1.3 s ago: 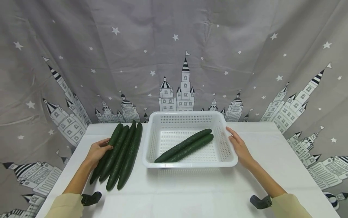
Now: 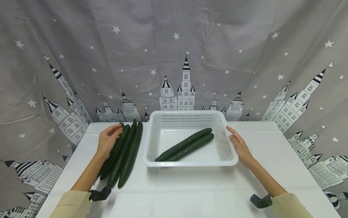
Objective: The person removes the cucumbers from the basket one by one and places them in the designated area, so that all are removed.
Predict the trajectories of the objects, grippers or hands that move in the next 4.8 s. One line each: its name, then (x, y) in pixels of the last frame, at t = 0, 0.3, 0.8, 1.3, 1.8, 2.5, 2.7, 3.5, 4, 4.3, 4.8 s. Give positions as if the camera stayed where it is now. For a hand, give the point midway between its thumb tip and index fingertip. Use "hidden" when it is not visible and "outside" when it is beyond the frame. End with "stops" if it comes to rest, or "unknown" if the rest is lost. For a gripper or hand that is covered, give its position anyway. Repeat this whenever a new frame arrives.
dark green cucumber: (189, 150) (189, 150) (189, 150) (189, 150) (189, 150) (191, 150) (191, 150) (191, 149) (189, 146) (189, 144) (188, 142)
left hand: (116, 126) (138, 126) (168, 131) (186, 139) (189, 146) (188, 148) (188, 148) (189, 147) (189, 145) (189, 143) (189, 139)

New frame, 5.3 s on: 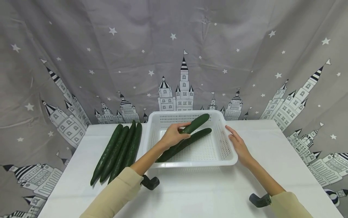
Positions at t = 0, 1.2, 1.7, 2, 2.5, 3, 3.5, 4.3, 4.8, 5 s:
dark green cucumber: (182, 134) (128, 140) (105, 145) (95, 148) (92, 152) (96, 153) (97, 154) (99, 155) stops
left hand: (184, 129) (129, 131) (104, 134) (96, 138) (93, 143) (95, 142) (96, 144) (98, 146) (95, 142) (94, 142)

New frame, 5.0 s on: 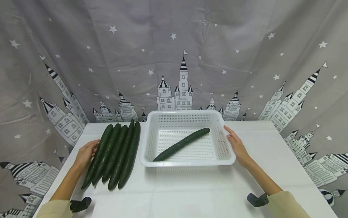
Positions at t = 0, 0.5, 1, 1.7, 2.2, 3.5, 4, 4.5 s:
left hand: (92, 140) (93, 134) (125, 128) (166, 133) (175, 137) (181, 141) (181, 142) (180, 134)

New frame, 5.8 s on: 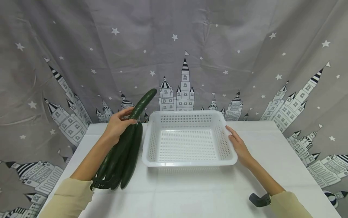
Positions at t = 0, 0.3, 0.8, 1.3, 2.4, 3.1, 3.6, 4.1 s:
dark green cucumber: (128, 123) (111, 129) (91, 140) (89, 149) (90, 152) stops
left hand: (129, 114) (110, 118) (92, 129) (87, 138) (89, 142) stops

